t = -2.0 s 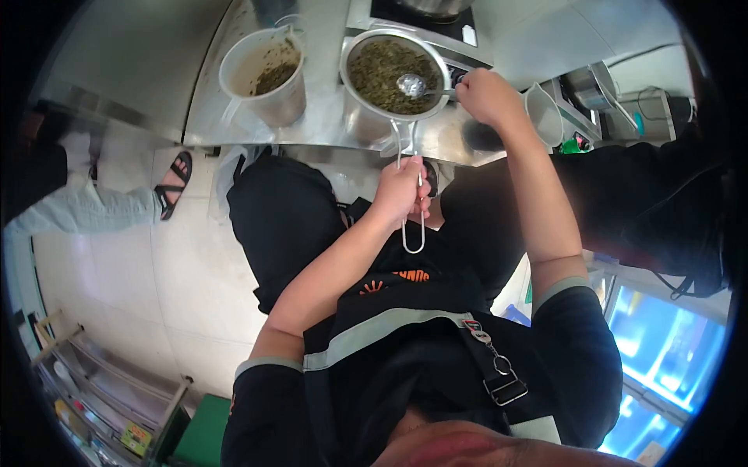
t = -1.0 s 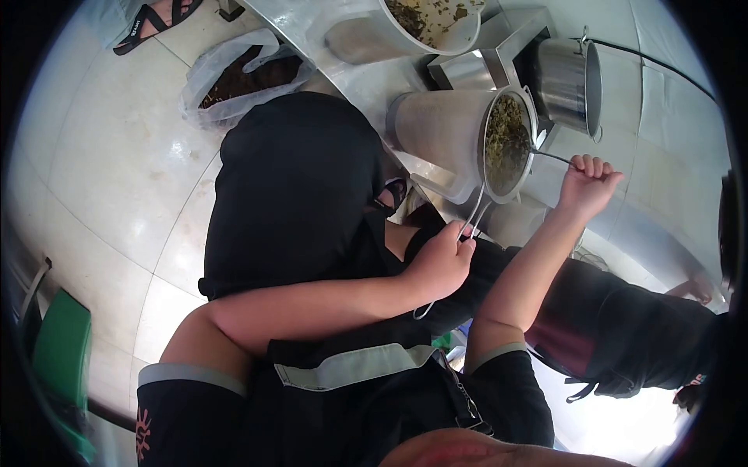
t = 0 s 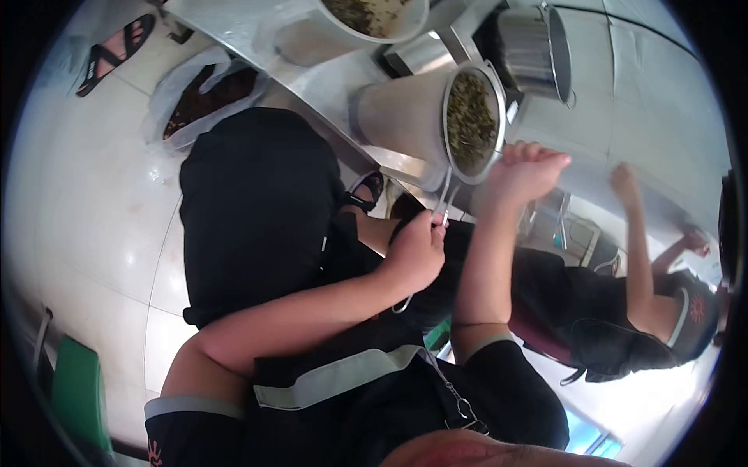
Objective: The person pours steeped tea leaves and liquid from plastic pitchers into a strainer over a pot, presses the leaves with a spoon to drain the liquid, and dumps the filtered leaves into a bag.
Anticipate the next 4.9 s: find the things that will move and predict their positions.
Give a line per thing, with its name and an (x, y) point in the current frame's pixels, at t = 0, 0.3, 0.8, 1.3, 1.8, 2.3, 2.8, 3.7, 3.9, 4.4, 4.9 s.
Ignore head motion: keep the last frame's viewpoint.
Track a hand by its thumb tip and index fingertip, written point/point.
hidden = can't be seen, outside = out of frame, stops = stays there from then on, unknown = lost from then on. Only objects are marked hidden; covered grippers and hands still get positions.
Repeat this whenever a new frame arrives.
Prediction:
metal mesh strainer with wire handle: (471, 123) (475, 127) (469, 122) (480, 130) (482, 132) (487, 135) (488, 136) (495, 143) (488, 136) (489, 138) (494, 143)
metal spoon with red handle: (496, 152) (510, 137) (492, 132) (507, 163) (510, 161) (517, 136) (511, 155) (516, 167) (508, 173) (508, 127) (524, 192)
right hand: (571, 161)/(540, 159) (594, 132)/(571, 137) (565, 137)/(537, 140) (575, 163)/(544, 163) (561, 156)/(536, 160) (582, 118)/(561, 124) (549, 162)/(523, 165) (578, 160)/(556, 165) (564, 159)/(534, 163) (570, 107)/(545, 110) (516, 203)/(530, 193)

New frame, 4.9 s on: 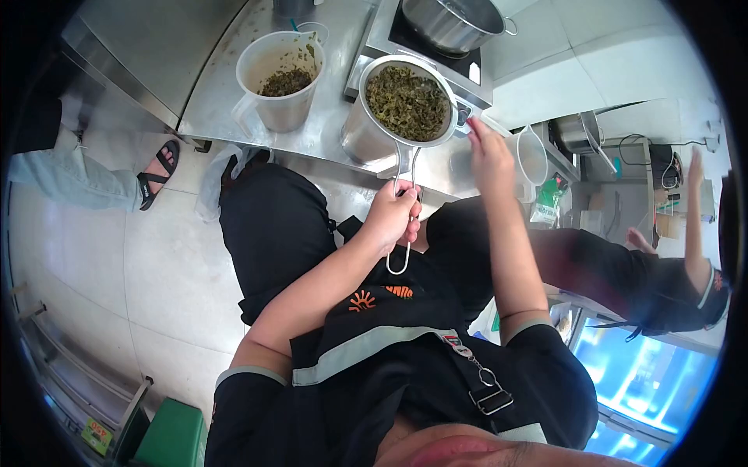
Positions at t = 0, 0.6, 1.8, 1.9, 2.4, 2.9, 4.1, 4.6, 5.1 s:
metal mesh strainer with wire handle: (408, 102) (407, 106) (416, 114) (403, 114) (289, 159) (224, 176) (231, 165) (225, 168) (222, 169)
metal spoon with red handle: (467, 121) (403, 81) hidden hidden hidden hidden hidden hidden hidden
translucent plastic bag of used leaves: (230, 170) (230, 170) (247, 199) (245, 200) (238, 201) (243, 214) (247, 200) stops
left hand: (414, 190)/(418, 192) (412, 190)/(406, 185) (221, 223)/(213, 196) (216, 233)/(207, 208) (203, 174)/(203, 151) (203, 182)/(202, 169) (214, 193)/(205, 182) (204, 201)/(186, 184) (208, 201)/(181, 192)
right hand: (469, 135)/(473, 119) (444, 85)/(430, 87) (438, 222)/(428, 228) (445, 238)/(435, 244) (378, 275)/(374, 279) (301, 249)/(306, 254) (299, 212)/(299, 208) (300, 201)/(307, 193) (293, 206)/(305, 207)

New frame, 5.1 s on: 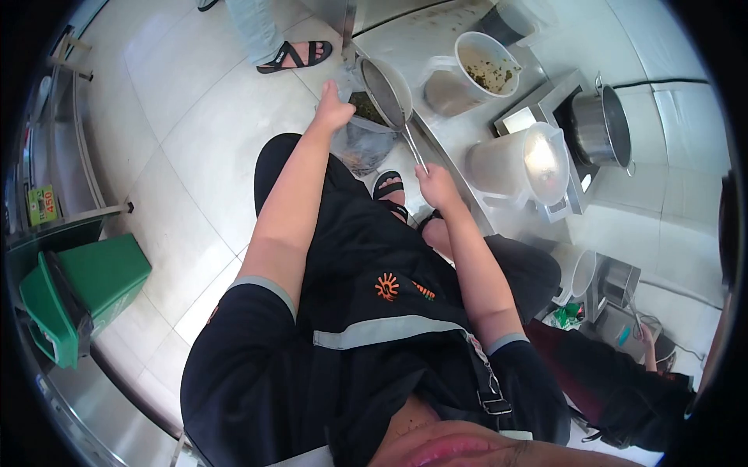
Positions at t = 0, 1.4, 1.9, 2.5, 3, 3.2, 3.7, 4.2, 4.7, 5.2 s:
metal mesh strainer with wire handle: (387, 93) (441, 87) (383, 98) (394, 101) (398, 101) (400, 98) (409, 104) (466, 158) (469, 142) (421, 91)
translucent plastic bag of used leaves: (365, 133) (371, 129) (366, 136) (367, 130) (365, 125) (367, 126) (362, 132) (372, 127) (385, 118) (381, 138)
left hand: (348, 106)/(329, 80) (347, 111)/(344, 87) (352, 114)/(324, 85) (359, 116)/(331, 83) (356, 114)/(327, 82) (357, 114)/(328, 83) (346, 130)/(333, 93) (370, 84)/(368, 80) (396, 63)/(393, 65) (375, 107)/(369, 103)
right hand: (417, 166)/(422, 176) (454, 187)/(452, 195) (420, 166)/(424, 172) (439, 164)/(444, 168) (444, 165)/(448, 168) (444, 167)/(447, 169) (444, 188)/(437, 197) (463, 257)/(449, 261) (468, 246)/(456, 249) (442, 190)/(441, 201)

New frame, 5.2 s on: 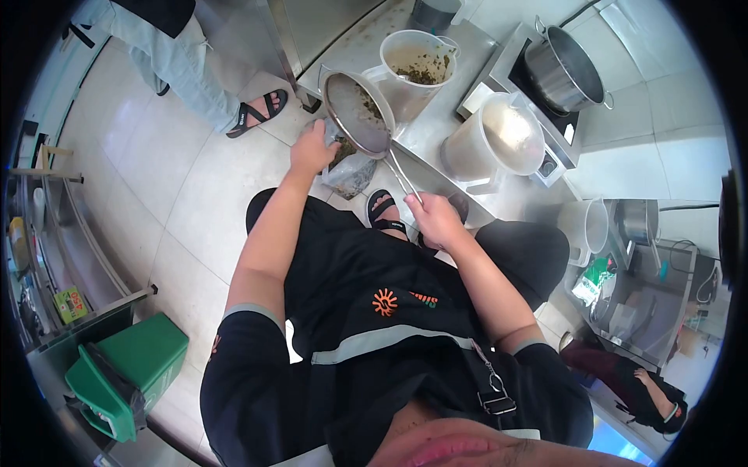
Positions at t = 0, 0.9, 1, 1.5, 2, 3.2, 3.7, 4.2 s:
metal mesh strainer with wire handle: (359, 114) (326, 137) (327, 136) (333, 144) (342, 136) (522, 128) (526, 140) (526, 140)
metal spoon with red handle: (414, 77) (414, 77) (414, 77) (414, 77) (414, 77) (414, 77) (414, 77) (381, 99)
clear plastic pitcher with tea leaves: (414, 71) (414, 71) (414, 71) (414, 71) (414, 71) (414, 71) (414, 59) (438, 115)
translucent plastic bag of used leaves: (348, 167) (339, 169) (339, 169) (339, 169) (324, 167) (490, 170) stops
left hand: (330, 142)/(324, 140) (268, 115)/(285, 122) (259, 117)/(285, 120) (259, 112)/(283, 108) (310, 133)/(309, 136) (370, 61)/(358, 59) (364, 48)/(359, 68) (398, 64)/(371, 89)
right hand: (410, 199)/(416, 209) (380, 189)/(389, 194) (381, 185)/(390, 189) (386, 190)/(396, 193) (392, 185)/(392, 194) (512, 213)/(495, 208) (560, 201)/(562, 190) (430, 164)/(425, 157)

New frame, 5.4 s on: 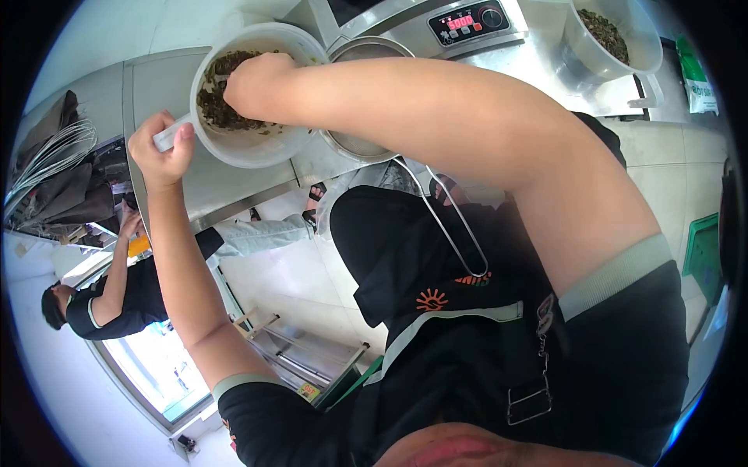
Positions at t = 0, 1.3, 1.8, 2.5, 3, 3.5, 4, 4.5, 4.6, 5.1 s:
metal spoon with red handle: (224, 78) (357, 74) (367, 83) (369, 73) (350, 69) (358, 74) (366, 78) (329, 98) (342, 93) (272, 97)
clear plastic pitcher with tea leaves: (255, 103) (272, 134) (276, 126) (274, 125) (276, 127) (289, 124) (290, 124) (298, 123) (291, 122) (308, 130)
left hand: (192, 118)/(171, 135) (228, 138)/(209, 141) (236, 126)/(212, 131) (239, 125)/(212, 128) (247, 129)/(221, 134) (279, 119)/(239, 125) (272, 116)/(233, 125) (272, 129)/(236, 133) (261, 129)/(229, 128) (267, 156)/(227, 161)
right hand: (255, 101)/(259, 94) (406, 55)/(383, 56) (404, 83)/(383, 81) (394, 75)/(380, 75) (386, 66)/(366, 62) (323, 101)/(310, 101) (388, 67)/(371, 70) (348, 92)/(333, 92) (352, 82)/(338, 80) (297, 112)/(291, 108)

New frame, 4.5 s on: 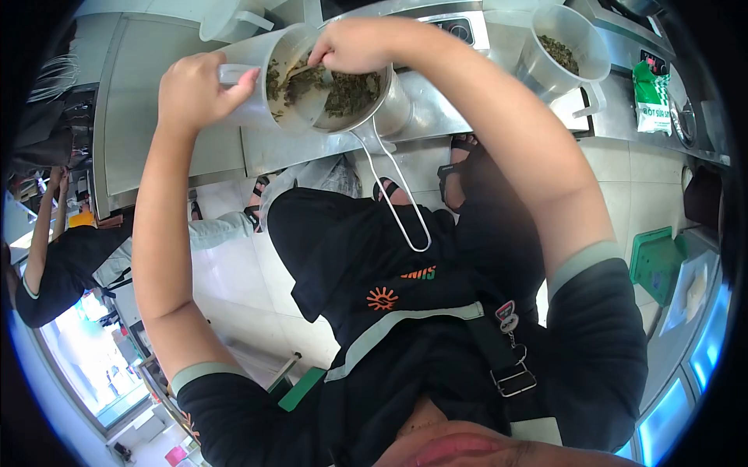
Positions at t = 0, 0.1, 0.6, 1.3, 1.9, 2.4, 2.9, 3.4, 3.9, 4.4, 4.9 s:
metal spoon with red handle: (305, 69) (319, 65) (260, 61) (329, 64) (315, 69) (330, 69) (347, 69) (318, 72) (347, 45) (343, 49) (310, 103)
clear plastic pitcher with tea leaves: (276, 79) (269, 79) (283, 86) (288, 75) (294, 73) (286, 77) (279, 81) (270, 82) (249, 97) (239, 129) (265, 126)
left hand: (256, 73)/(220, 74) (244, 74)/(214, 70) (243, 97)/(204, 98) (272, 67)/(233, 49) (288, 59)/(246, 40) unknown
right hand: (327, 59)/(312, 61) (335, 49)/(321, 49) (275, 74)/(269, 73) (359, 58)/(344, 61) (343, 62)/(325, 67) unknown

